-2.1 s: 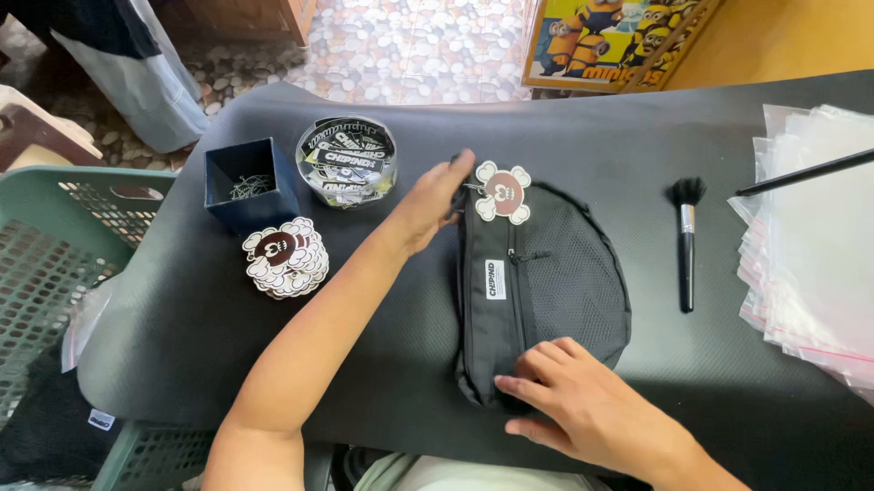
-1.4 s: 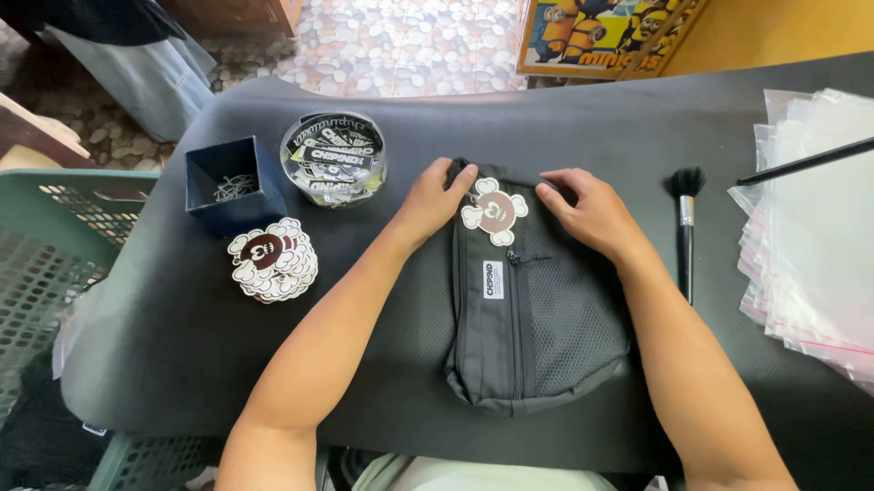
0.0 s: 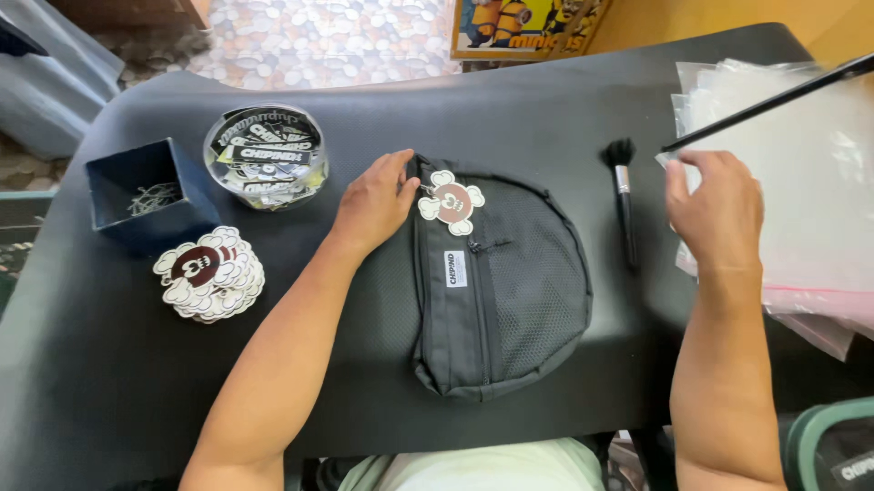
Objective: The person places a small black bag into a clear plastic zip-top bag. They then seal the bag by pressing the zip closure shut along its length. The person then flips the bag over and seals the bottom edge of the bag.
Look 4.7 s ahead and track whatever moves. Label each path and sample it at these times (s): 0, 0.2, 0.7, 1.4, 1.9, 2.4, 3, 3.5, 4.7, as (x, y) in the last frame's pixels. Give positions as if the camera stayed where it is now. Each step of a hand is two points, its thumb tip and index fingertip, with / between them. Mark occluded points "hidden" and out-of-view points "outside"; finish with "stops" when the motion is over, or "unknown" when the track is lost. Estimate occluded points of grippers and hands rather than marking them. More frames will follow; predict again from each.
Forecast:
small black pouch with skull tag: (497, 280) (495, 282) (496, 290) (496, 288) (495, 283) (496, 296) (496, 296) (496, 296) (577, 339)
clear plastic zip-top bag: (792, 191) (792, 191) outside (865, 197) (793, 215) (468, 193) (449, 186) (463, 153) (456, 171)
left hand: (414, 184)/(411, 155) (411, 184)/(408, 156) (409, 188)/(407, 158) (411, 188)/(405, 158) (417, 179)/(405, 154) (410, 169)/(432, 216) (401, 173)/(420, 120) (390, 151)/(353, 113) (390, 182)/(400, 153)
right hand: (675, 164)/(680, 159) (726, 213)/(751, 207) (748, 220)/(741, 232) (851, 183)/(845, 202) (819, 136)/(814, 157) (449, 192)/(463, 195) (529, 150)/(526, 152) (561, 151)/(550, 120) (652, 294)/(669, 239)

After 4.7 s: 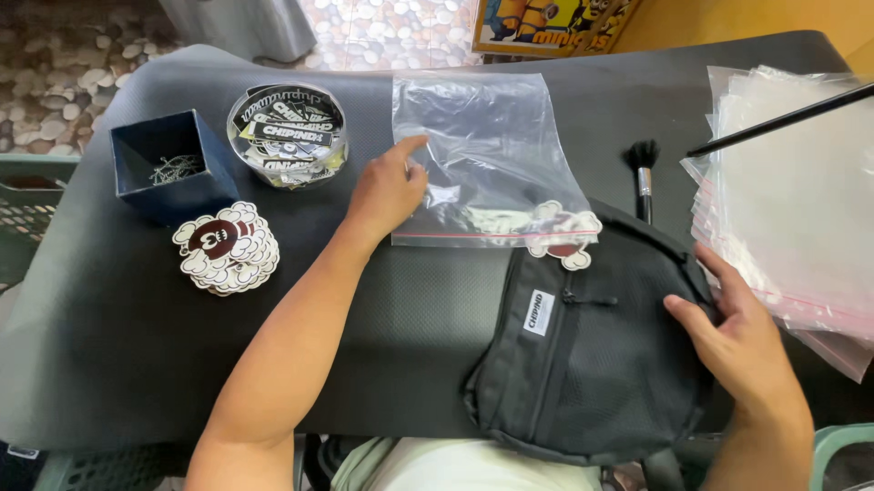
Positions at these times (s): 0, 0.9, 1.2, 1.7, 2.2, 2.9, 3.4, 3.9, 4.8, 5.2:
small black pouch with skull tag: (595, 338) (604, 354) (602, 354) (596, 351) (581, 347) (508, 303) (492, 260) (482, 251) (483, 240) (480, 232)
clear plastic zip-top bag: (485, 161) (481, 164) (482, 162) (464, 139) (476, 149) (478, 147) (479, 142) (477, 146) (470, 164) (482, 168)
left hand: (415, 168)/(426, 140) (483, 245)/(482, 245) (479, 224)/(478, 219) (447, 161)/(441, 161) (494, 196)/(490, 195) (507, 214)/(503, 211) (507, 222)/(499, 220) (495, 220)/(503, 214) (516, 354)/(525, 290) (518, 321)/(533, 277)
right hand: (675, 300)/(697, 246) (680, 314)/(699, 279) (677, 311)/(690, 286) (675, 322)/(691, 293) (656, 313)/(670, 285) (600, 294)/(595, 270) (559, 280)/(565, 243) (561, 255)/(597, 225) (569, 203)/(566, 191) (567, 230)/(562, 213)

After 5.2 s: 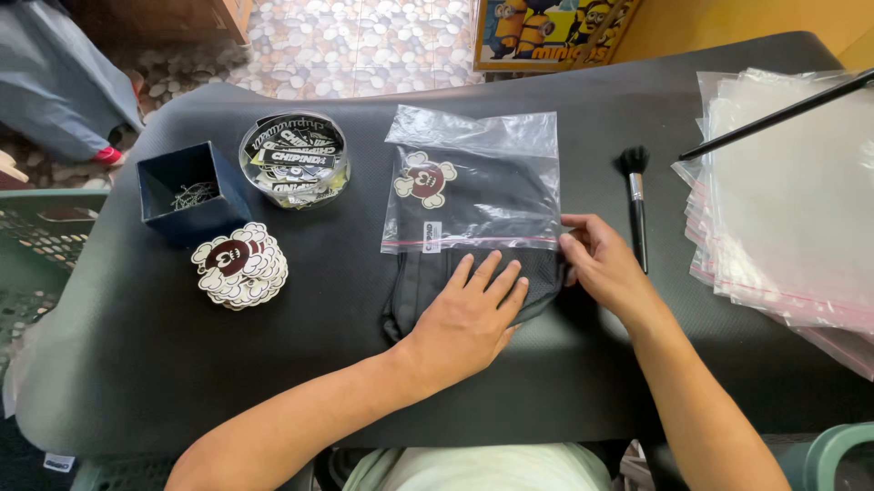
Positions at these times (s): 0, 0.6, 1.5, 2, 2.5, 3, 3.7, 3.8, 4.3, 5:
small black pouch with skull tag: (472, 241) (477, 246) (477, 202) (476, 165) (482, 204) (491, 229) (483, 207) stops
clear plastic zip-top bag: (477, 181) (482, 183) (480, 176) (477, 162) (482, 206) (491, 236) (485, 210) (484, 212) (480, 211) (482, 200)
left hand: (514, 326)/(526, 283) (400, 252)/(392, 217) (397, 238)/(402, 217) (399, 242)/(408, 223) (400, 298)/(416, 276) (449, 336)/(447, 302) (441, 298)/(441, 303) (442, 300)/(440, 308) (461, 298)/(450, 289) (461, 304)/(447, 294)
right hand: (561, 237)/(557, 221) (531, 276)/(548, 236) (485, 285)/(514, 221) (498, 248)/(515, 214) (520, 286)/(533, 290) (524, 335)/(526, 310) (555, 292)/(550, 279) (566, 301)/(558, 284) (438, 214)/(442, 210) (313, 173)/(317, 164)

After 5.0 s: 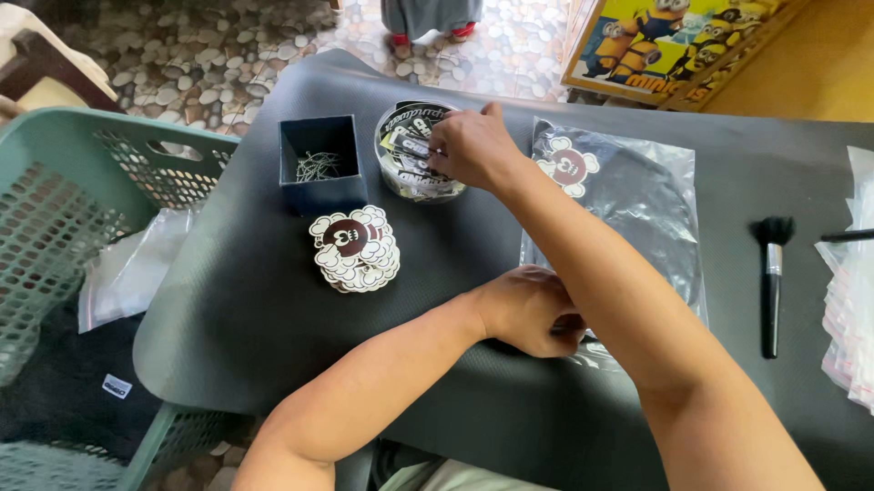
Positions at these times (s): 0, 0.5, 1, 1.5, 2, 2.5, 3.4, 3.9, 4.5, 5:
small black pouch with skull tag: (628, 225) (628, 225) (628, 225) (628, 225) (628, 225) (628, 225) (593, 294) (618, 299) (598, 299) (568, 307)
clear plastic zip-top bag: (625, 239) (623, 236) (615, 258) (644, 253) (647, 251) (640, 256) (601, 304) (631, 309) (613, 301) (588, 309)
black rectangular logo sticker: hidden (416, 129) (523, 110) (622, 342) (644, 274) (642, 262) (623, 306) (631, 301) (632, 284) (592, 265)
left hand: (575, 341)/(559, 326) (579, 337)/(567, 327) (582, 324)/(576, 327) (613, 291)/(592, 291) (629, 300)/(620, 299) (553, 333)/(587, 323) (620, 362)/(626, 332) (546, 232)/(525, 222) (569, 266)/(547, 217) (558, 204)/(522, 184)
right hand: (430, 164)/(435, 156) (442, 137)/(443, 137) (553, 132)/(542, 133) (645, 369)/(646, 354) (630, 296)/(621, 290) (658, 391)/(662, 382) (709, 353)/(742, 322) (756, 349)/(789, 327) (709, 212)/(741, 165) (585, 194)/(609, 133)

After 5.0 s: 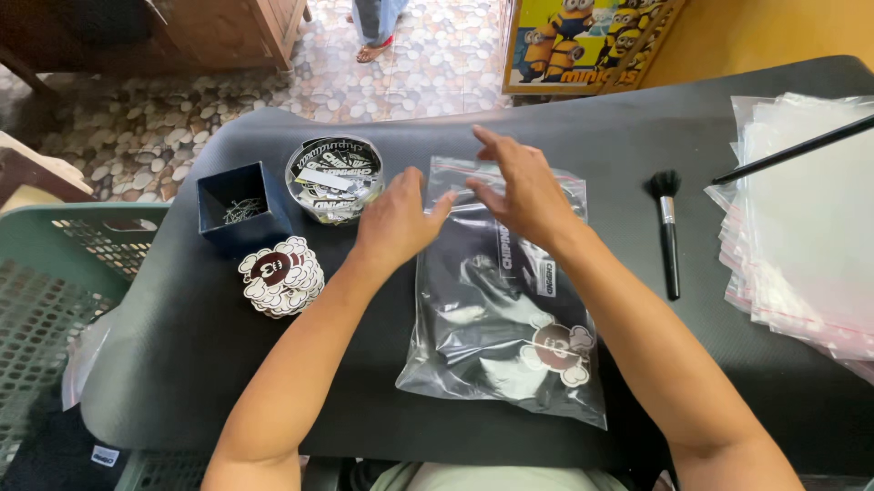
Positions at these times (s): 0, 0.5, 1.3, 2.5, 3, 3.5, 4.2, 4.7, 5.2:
small black pouch with skull tag: (501, 293) (502, 298) (491, 307) (497, 311) (498, 309) (500, 309) stops
black rectangular logo sticker: (507, 250) (500, 247) (487, 262) stops
left hand: (453, 201)/(421, 190) (488, 169)/(476, 157) (534, 180)/(528, 181) (530, 179)/(524, 176) (528, 178)/(524, 173) (529, 176)/(531, 174) (531, 171)/(531, 172) (533, 170)/(532, 170) (538, 167)/(533, 169)
right hand: (474, 187)/(474, 130) (587, 174)/(598, 170) (584, 181)/(584, 172) (583, 165)/(580, 176) (581, 171)/(580, 181) (582, 168)/(581, 177) (586, 165)/(580, 173) (571, 166)/(571, 170) (579, 162)/(575, 168)

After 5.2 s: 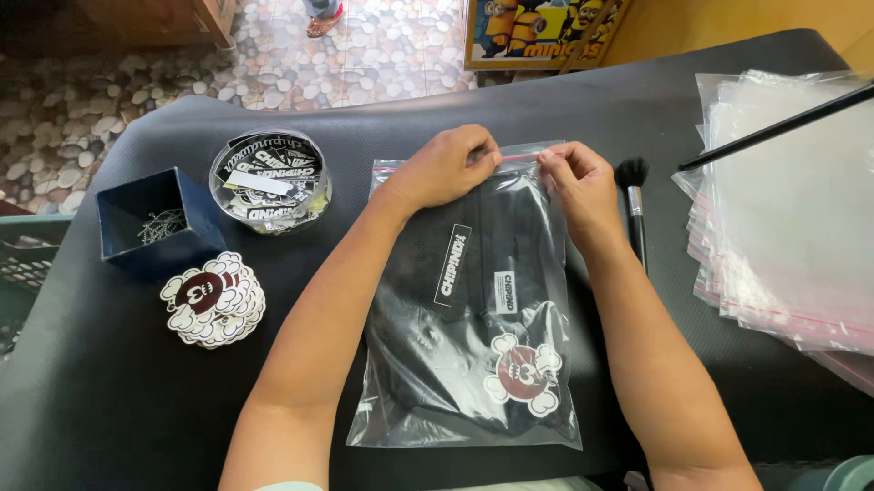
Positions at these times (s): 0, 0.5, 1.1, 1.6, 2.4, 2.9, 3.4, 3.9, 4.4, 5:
left hand: (497, 160)/(493, 162) (503, 163)/(497, 162) (507, 165)/(503, 163) (509, 165)/(504, 165) (499, 157)/(495, 160) (508, 166)/(504, 165) (492, 165)/(488, 168) (481, 158)/(475, 162) stops
right hand: (541, 152)/(538, 159) (527, 163)/(527, 161) (522, 163)/(526, 162) (520, 165)/(522, 161) (540, 154)/(532, 162) (522, 163)/(524, 159) (525, 163)/(529, 160) stops

